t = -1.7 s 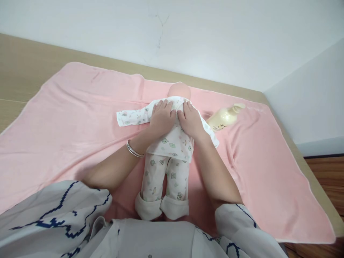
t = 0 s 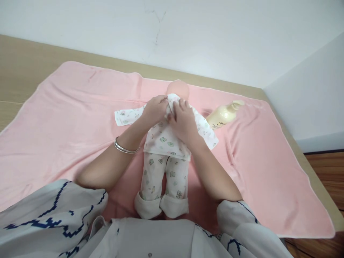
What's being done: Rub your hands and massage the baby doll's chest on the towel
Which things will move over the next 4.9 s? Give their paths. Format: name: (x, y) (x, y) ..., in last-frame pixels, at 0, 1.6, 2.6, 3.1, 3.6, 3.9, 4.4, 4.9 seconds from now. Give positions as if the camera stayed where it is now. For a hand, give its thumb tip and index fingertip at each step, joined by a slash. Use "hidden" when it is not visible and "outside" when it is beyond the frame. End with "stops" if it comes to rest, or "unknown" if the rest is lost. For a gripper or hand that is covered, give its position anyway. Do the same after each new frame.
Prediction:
right hand: (173, 112)/(174, 100) (224, 90)/(224, 90) unknown

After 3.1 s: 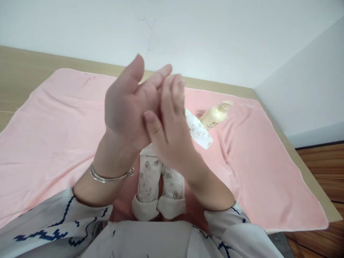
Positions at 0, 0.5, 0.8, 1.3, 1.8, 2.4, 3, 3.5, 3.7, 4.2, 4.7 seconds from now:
baby doll in white patterned pajamas: (160, 152) (160, 152) (160, 152) (160, 152) (160, 152) (164, 140) stops
left hand: (134, 60)/(176, 69) (180, 101)/(201, 91) (167, 71)/(219, 71) unknown
right hand: (140, 111)/(162, 77) (174, 100)/(176, 63) (161, 105)/(196, 64) (212, 137)/(218, 31) (138, 123)/(139, 82) (170, 112)/(165, 102) (169, 111)/(173, 101) (161, 121)/(167, 107) (172, 111)/(179, 103) (171, 113)/(174, 110) (168, 118)/(175, 107)

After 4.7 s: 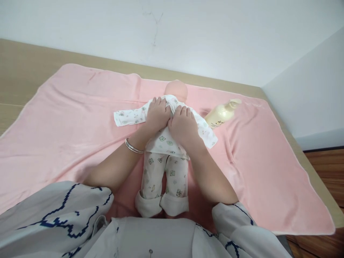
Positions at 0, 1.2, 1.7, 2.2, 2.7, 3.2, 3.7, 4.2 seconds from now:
left hand: (166, 105)/(168, 103) (167, 105)/(170, 106) (164, 103)/(168, 107) (166, 103)/(169, 101) (170, 108)/(174, 104) (174, 110)/(174, 102) (168, 110)/(173, 109) (166, 102)/(170, 106)
right hand: (173, 115)/(180, 104) (178, 110)/(176, 106) (173, 113)/(175, 105) (175, 107)/(182, 99) (177, 107)/(182, 103) (180, 105)/(179, 102) (183, 107)/(177, 107) (174, 112)/(177, 103)

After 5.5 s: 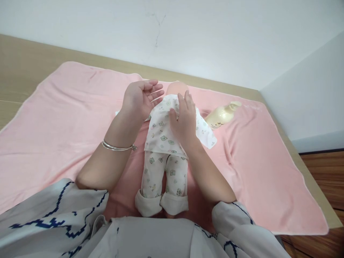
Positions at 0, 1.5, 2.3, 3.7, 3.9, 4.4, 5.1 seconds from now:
right hand: (174, 110)/(175, 94) (214, 96)/(205, 99) (221, 92)/(216, 92) (174, 107)/(191, 75) (138, 138)/(159, 90) (202, 131)/(184, 67) (111, 177)/(121, 114)

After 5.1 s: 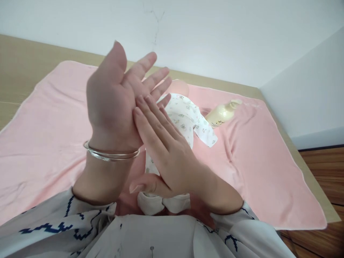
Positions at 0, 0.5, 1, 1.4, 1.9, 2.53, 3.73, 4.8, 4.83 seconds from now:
left hand: (119, 42)/(156, 55) (164, 95)/(170, 94) (167, 103)/(168, 95) (174, 110)/(174, 108) (172, 110)/(171, 110) (174, 112)/(174, 105) (171, 109)/(174, 115) (174, 113)/(175, 110) (174, 113)/(176, 110)
right hand: (115, 177)/(123, 114) (171, 111)/(163, 101) (172, 115)/(175, 103) (179, 106)/(187, 99) (179, 110)/(181, 104) (181, 106)/(182, 103) (180, 107)/(178, 109) (182, 106)/(179, 106) (182, 105)/(180, 105)

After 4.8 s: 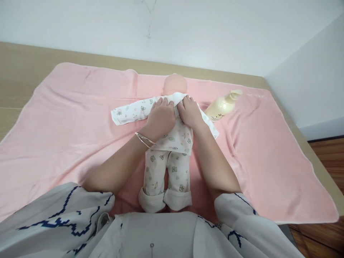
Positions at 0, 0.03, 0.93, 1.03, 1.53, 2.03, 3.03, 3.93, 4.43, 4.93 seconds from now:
left hand: (172, 109)/(173, 106) (172, 109)/(173, 106) (169, 102)/(168, 97) (169, 103)/(168, 98) (167, 102)/(166, 96) (167, 103)/(169, 103) (169, 110)/(173, 106) (163, 100)/(166, 99) (170, 109)/(172, 101) (164, 101)/(165, 98)
right hand: (179, 101)/(177, 102) (180, 100)/(178, 100) (176, 103)/(180, 94) (176, 103)/(180, 94) (176, 103)/(180, 94) (176, 105)/(177, 103) (180, 102)/(179, 101) (173, 103)/(181, 94) (174, 104)/(180, 95) (173, 106)/(180, 99)

